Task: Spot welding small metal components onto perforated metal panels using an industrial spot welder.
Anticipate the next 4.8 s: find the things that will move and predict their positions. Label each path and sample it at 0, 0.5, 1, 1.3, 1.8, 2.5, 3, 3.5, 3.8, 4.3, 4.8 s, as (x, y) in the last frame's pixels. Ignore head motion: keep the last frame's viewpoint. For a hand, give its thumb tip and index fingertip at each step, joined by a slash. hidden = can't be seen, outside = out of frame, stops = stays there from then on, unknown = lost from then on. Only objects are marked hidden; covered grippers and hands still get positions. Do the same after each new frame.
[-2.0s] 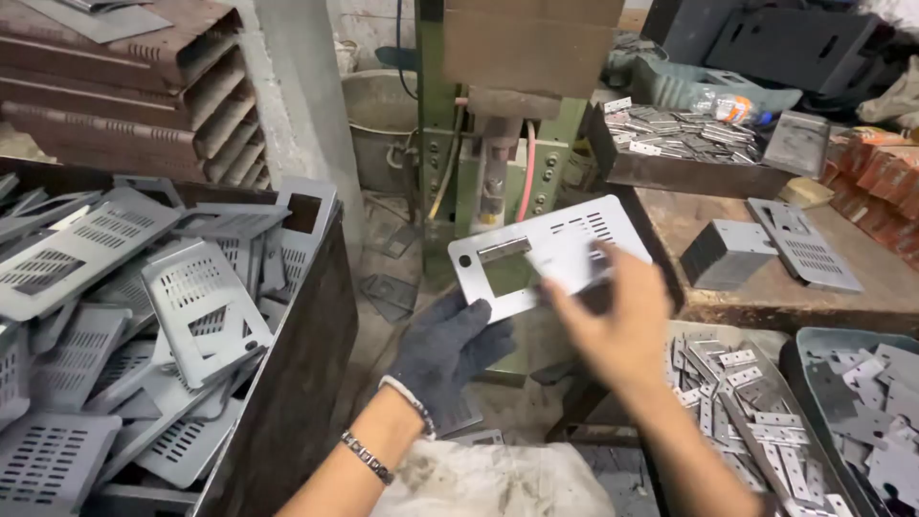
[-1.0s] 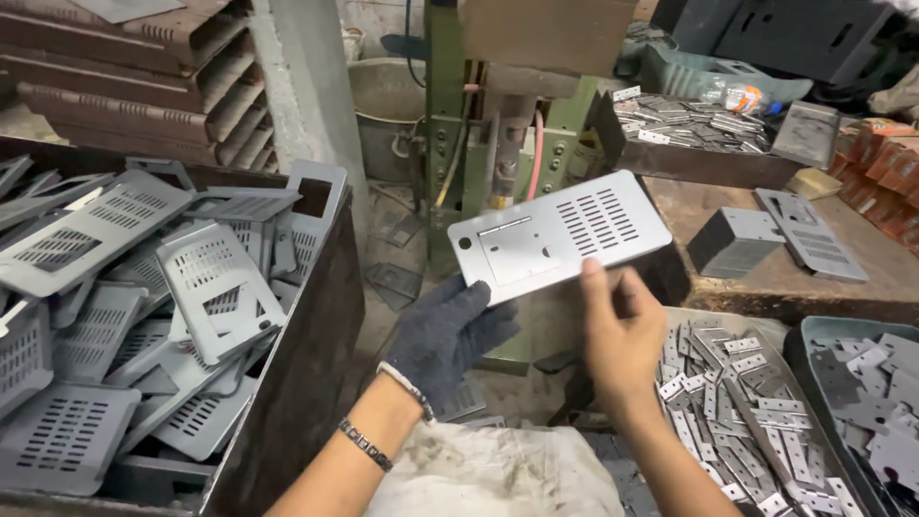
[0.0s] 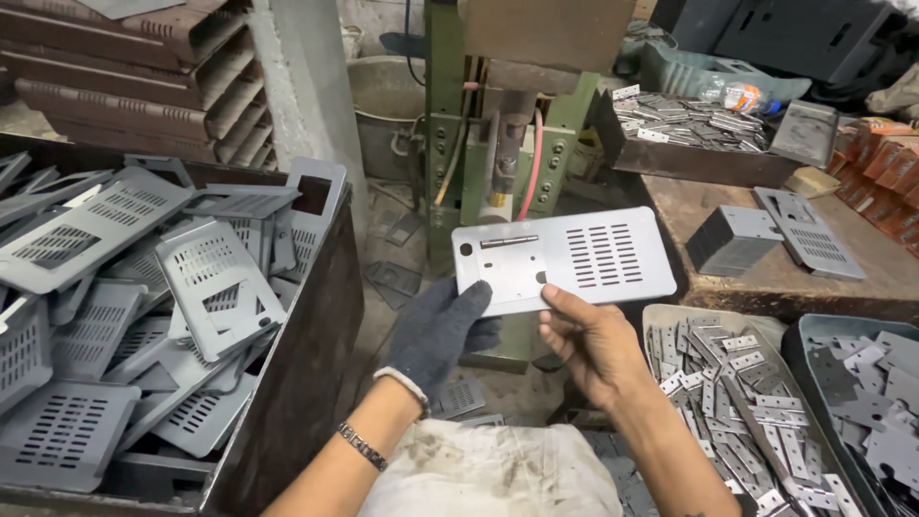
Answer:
grey slotted metal panel: (563, 261) (563, 262) (564, 259) (564, 258) (569, 249) (563, 169) (569, 170) (586, 171) (588, 171) (550, 171) (549, 174)
small square metal cover plate: (513, 273) (512, 271) (513, 268) (514, 265) (518, 253) (511, 171) (515, 171) (530, 172) (532, 171) (496, 172) (496, 176)
left hand: (482, 287)/(489, 284) (485, 286)/(489, 285) (483, 282)/(490, 282) (482, 279)/(491, 279) (483, 264)/(494, 257) (475, 168)/(483, 178) (479, 171)/(488, 181) (494, 171)/(502, 188) (496, 172)/(503, 189) (458, 172)/(463, 182) (456, 181)/(469, 196)
right hand: (550, 292)/(546, 294) (554, 290)/(547, 292) (555, 288)/(547, 290) (556, 287)/(548, 287) (558, 276)/(555, 275) (555, 182)/(565, 180) (559, 187)/(568, 190) (574, 190)/(571, 186) (577, 187)/(582, 188) (538, 184)/(539, 188) (542, 191)/(541, 194)

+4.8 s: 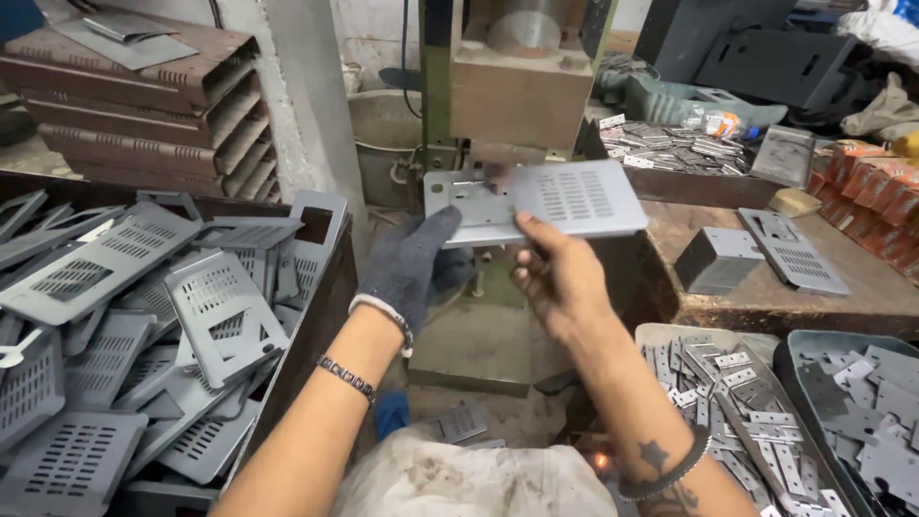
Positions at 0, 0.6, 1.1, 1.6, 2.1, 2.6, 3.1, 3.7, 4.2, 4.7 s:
grey slotted metal panel: (224, 316) (224, 316) (199, 305) (165, 187) (329, 238) (456, 319) (478, 320) (473, 326) (467, 326) (469, 313)
small metal hinge: hidden hidden hidden hidden (731, 394) (607, 364) (504, 345) (516, 365) (509, 359) (510, 367)
left hand: (447, 211)/(459, 224) (273, 299)/(229, 286) (273, 309)/(205, 294) (162, 210)/(171, 203) (312, 247)/(326, 210) (453, 357)/(463, 325) (477, 362)/(490, 334) (473, 371)/(486, 350) (471, 373)/(481, 353) (471, 363)/(480, 341)

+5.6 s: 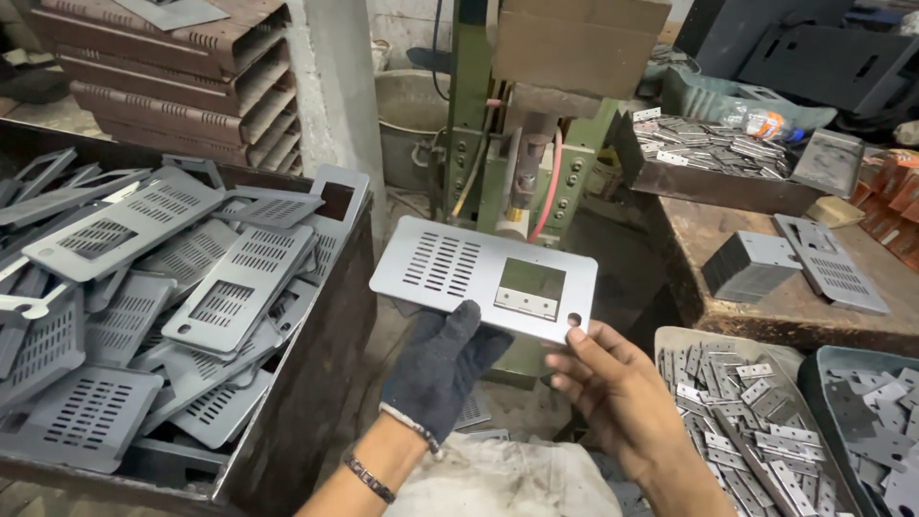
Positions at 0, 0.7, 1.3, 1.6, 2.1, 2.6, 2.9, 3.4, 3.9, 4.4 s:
grey slotted metal panel: (485, 280) (490, 272) (491, 272) (491, 271) (488, 246) (490, 144) (489, 147) (493, 150) (506, 152) (509, 154)
small metal hinge: (526, 303) (536, 299) (537, 300) (537, 297) (537, 271) (536, 160) (533, 160) (543, 165) (554, 166) (558, 170)
left hand: (466, 308)/(472, 285) (475, 306)/(481, 286) (474, 307)/(477, 289) (473, 307)/(479, 288) (475, 281)/(476, 254) (484, 157)/(478, 150) (483, 160)/(478, 154) (438, 159)/(446, 150) (453, 158)/(453, 150) (456, 160)/(459, 152)
right hand: (577, 335)/(566, 331) (589, 332)/(580, 326) (588, 330)/(577, 324) (591, 326)/(581, 321) (596, 301)/(583, 299) (591, 174)/(587, 177) (586, 172)/(580, 175) (595, 178)/(590, 184) (612, 181)/(612, 184) (612, 192)/(611, 194)

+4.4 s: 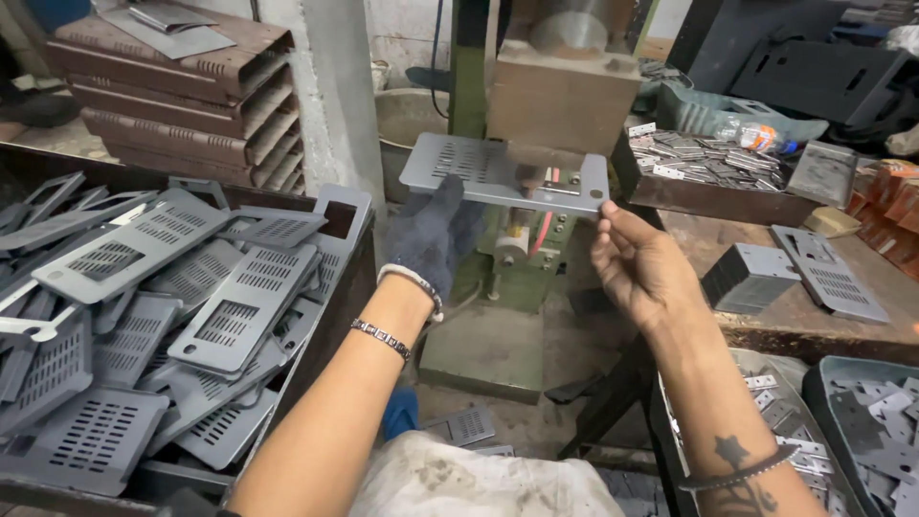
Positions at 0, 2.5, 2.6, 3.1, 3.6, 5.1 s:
grey slotted metal panel: (505, 174) (474, 425) (498, 378) (547, 302) (556, 326) (578, 291)
small metal hinge: (554, 188) hidden (465, 397) (514, 317) (515, 338) (529, 315)
small square metal cover plate: (767, 261) (683, 237) (615, 268) (542, 337) (541, 363) (563, 325)
left hand: (453, 181)/(456, 172) (428, 477)/(454, 437) (447, 433)/(464, 408) (499, 351)/(521, 331) (501, 371)/(522, 351) (515, 349)/(524, 328)
right hand: (609, 209)/(608, 210) (686, 269)/(737, 257) (622, 306)/(668, 274) (554, 379)/(579, 314) (581, 337)/(577, 327) (603, 323)/(605, 310)

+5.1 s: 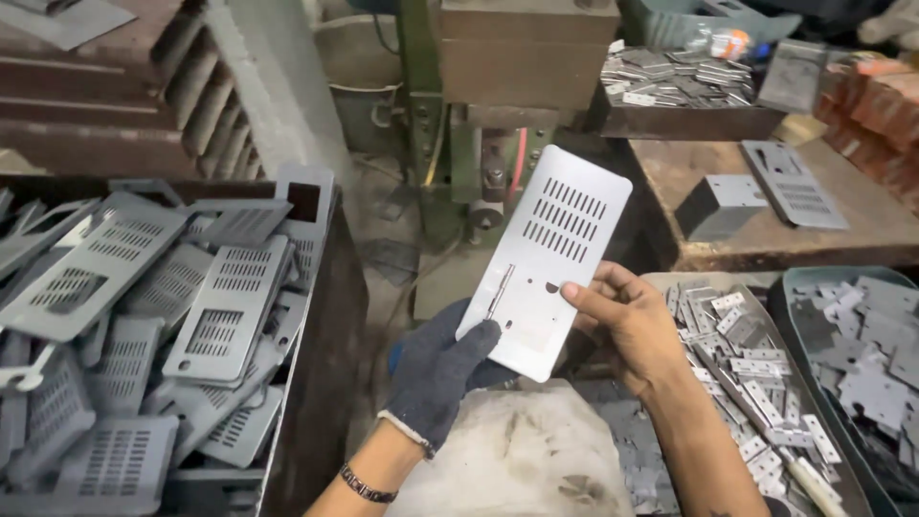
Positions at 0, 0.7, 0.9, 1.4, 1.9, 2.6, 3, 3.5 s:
grey slotted metal panel: (546, 261) (548, 221) (518, 184) (511, 180) (508, 162) (510, 159) (509, 165) (539, 169)
small metal hinge: (501, 290) (510, 231) (484, 185) (481, 189) (479, 175) (481, 169) (490, 171) (500, 174)
small square metal cover plate: (530, 309) (543, 246) (521, 194) (518, 196) (516, 180) (518, 175) (519, 177) (538, 178)
left hand: (490, 328)/(498, 303) (502, 265)/(517, 257) (487, 214)/(496, 204) (487, 215)/(493, 211) (493, 210)/(481, 181) (496, 199)/(479, 190) (493, 200)/(459, 168) (489, 230)/(475, 185)
right hand: (571, 288)/(573, 274) (578, 222)/(577, 214) (554, 169)/(560, 171) (544, 164)/(556, 171) (548, 149)/(554, 156) (550, 136)/(549, 137) (558, 133)/(547, 134) (578, 160)/(569, 154)

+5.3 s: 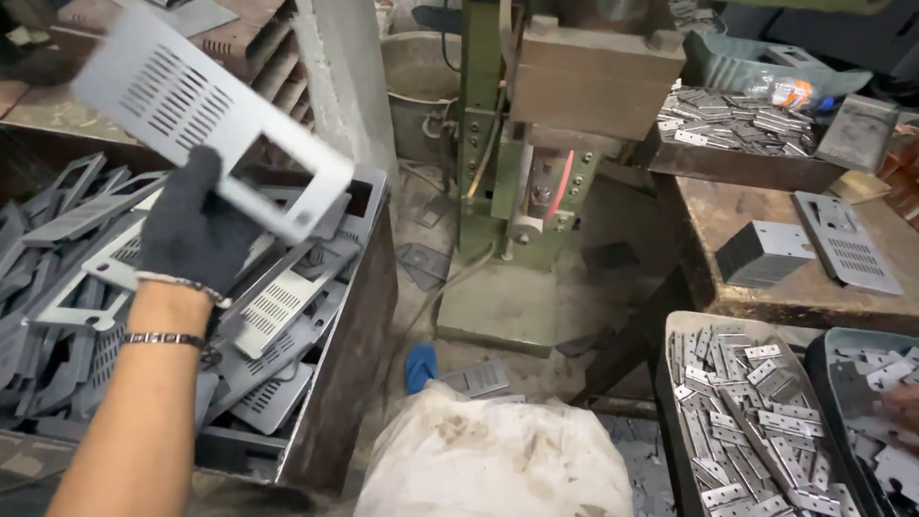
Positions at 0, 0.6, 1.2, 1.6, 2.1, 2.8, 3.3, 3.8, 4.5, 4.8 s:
grey slotted metal panel: (213, 122) (383, 227) (429, 231) (432, 250) (434, 250) (420, 237) stops
small metal hinge: hidden hidden (670, 352) (510, 290) (464, 287) (462, 275) stops
left hand: (217, 156)/(238, 141) (388, 262)/(393, 230) (430, 268)/(435, 237) (435, 293)/(448, 265) (436, 294)/(453, 274) (427, 278)/(436, 256) (418, 271)/(422, 253) (417, 268)/(426, 251) (418, 269)/(428, 256) (415, 265)/(425, 249)
right hand: (863, 431)/(858, 412) (720, 446)/(729, 418) (679, 365)/(675, 357) (526, 299)/(523, 291) (478, 298)/(481, 291) (480, 281)/(499, 254) (490, 287)/(487, 283) (493, 292)/(490, 289) stops

